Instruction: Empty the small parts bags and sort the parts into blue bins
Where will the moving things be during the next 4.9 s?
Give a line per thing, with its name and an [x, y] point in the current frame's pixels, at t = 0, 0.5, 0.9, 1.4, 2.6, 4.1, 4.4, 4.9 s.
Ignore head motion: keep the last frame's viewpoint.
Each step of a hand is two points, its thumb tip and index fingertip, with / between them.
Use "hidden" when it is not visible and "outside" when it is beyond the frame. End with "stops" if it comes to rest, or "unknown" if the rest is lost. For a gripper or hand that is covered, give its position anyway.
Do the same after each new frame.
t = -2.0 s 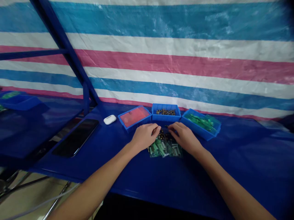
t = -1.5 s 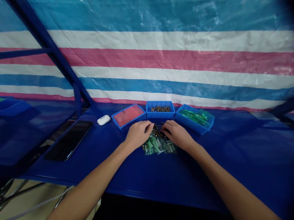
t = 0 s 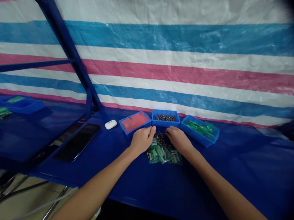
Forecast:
left hand: [154, 128]/[155, 134] [155, 129]/[155, 134] [163, 137]/[162, 135] [161, 133]/[162, 137] [153, 127]/[156, 129] [156, 128]/[158, 134] [156, 130]/[155, 136] [154, 128]/[154, 134]
right hand: [167, 133]/[166, 135] [167, 138]/[166, 138] [164, 133]/[163, 136] [164, 137]/[162, 137] [171, 143]/[169, 143] [172, 134]/[172, 138] [169, 116]/[172, 115] [166, 145]/[166, 146]

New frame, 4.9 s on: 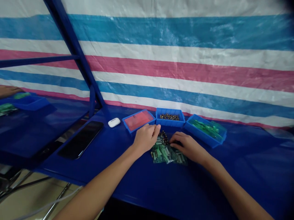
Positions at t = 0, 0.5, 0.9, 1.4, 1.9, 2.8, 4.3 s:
left hand: [160, 127]/[159, 132] [170, 137]/[168, 137] [170, 141]/[170, 138] [170, 137]/[170, 136] [159, 127]/[157, 130] [159, 127]/[154, 133] [170, 140]/[169, 137]
right hand: [172, 144]/[171, 146] [174, 136]/[171, 130] [172, 137]/[170, 133] [173, 137]/[171, 135] [175, 131]/[174, 134] [170, 135]/[166, 133] [173, 137]/[170, 134]

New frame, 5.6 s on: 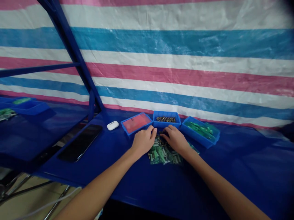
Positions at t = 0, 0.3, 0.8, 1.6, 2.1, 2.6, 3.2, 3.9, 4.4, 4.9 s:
left hand: [156, 130]/[153, 133] [157, 131]/[155, 134] [165, 136]/[165, 138] [153, 126]/[156, 130] [152, 125]/[154, 129] [160, 134]/[161, 137] [164, 138]/[165, 137] [163, 136]/[164, 135] [157, 130]/[153, 137] [158, 131]/[152, 138]
right hand: [162, 135]/[163, 133] [167, 135]/[166, 135] [168, 139]/[166, 137] [166, 120]/[166, 122] [163, 136]/[162, 137] [169, 138]/[166, 136] [167, 137]/[165, 137] [169, 136]/[169, 141] [170, 125]/[174, 131] [170, 146]/[170, 146]

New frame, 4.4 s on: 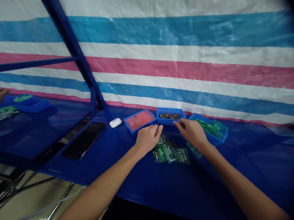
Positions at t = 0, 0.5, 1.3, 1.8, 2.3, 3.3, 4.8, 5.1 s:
left hand: [161, 127]/[157, 134] [162, 128]/[157, 135] [174, 141]/[173, 139] [173, 139]/[172, 136] [166, 128]/[166, 131] [165, 130]/[164, 133] [160, 128]/[161, 129] [161, 128]/[162, 129]
right hand: [175, 122]/[179, 128] [175, 144]/[175, 143] [176, 141]/[172, 140] [178, 139]/[173, 137] [180, 128]/[179, 129] [175, 140]/[175, 141] [165, 130]/[165, 131] [170, 133]/[168, 131]

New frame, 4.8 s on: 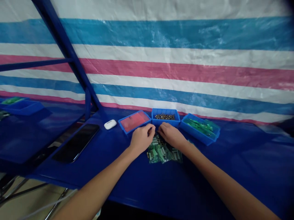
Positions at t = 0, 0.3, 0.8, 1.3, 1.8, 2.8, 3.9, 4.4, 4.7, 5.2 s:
small clear bag of green parts: [175, 155] [175, 155] [175, 155] [175, 155] [175, 155] [175, 155] [175, 155] [175, 155] [177, 154] [197, 119]
left hand: [154, 129]/[155, 130] [155, 129]/[157, 130] [157, 132]/[158, 133] [164, 141]/[165, 140] [162, 133]/[163, 137] [152, 125]/[152, 133] [159, 130]/[157, 136] [155, 127]/[153, 135] [155, 127]/[153, 135] [157, 129]/[154, 136]
right hand: [160, 131]/[160, 132] [164, 134]/[163, 132] [164, 134]/[163, 136] [167, 139]/[165, 141] [166, 138]/[161, 134] [162, 134]/[159, 134] [169, 131]/[166, 131] [172, 146]/[175, 143] [175, 163]/[178, 151] [196, 121]/[200, 113]

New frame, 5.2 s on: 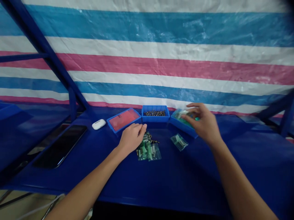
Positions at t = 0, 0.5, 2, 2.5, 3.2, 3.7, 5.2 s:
small clear bag of green parts: [183, 114] [196, 121] hidden hidden hidden hidden hidden
small clear bag of green parts: [179, 142] [179, 142] [188, 109] [181, 116] [188, 121] [191, 123] hidden
small clear bag of green parts: [155, 153] [155, 153] [155, 153] [155, 153] [155, 153] [154, 152] [182, 117]
right hand: [183, 116]/[186, 108] [199, 120]/[202, 121] [192, 110]/[190, 111] [182, 117]/[181, 118] [185, 119]/[183, 117] [158, 151]/[161, 155] [141, 164]/[135, 159]

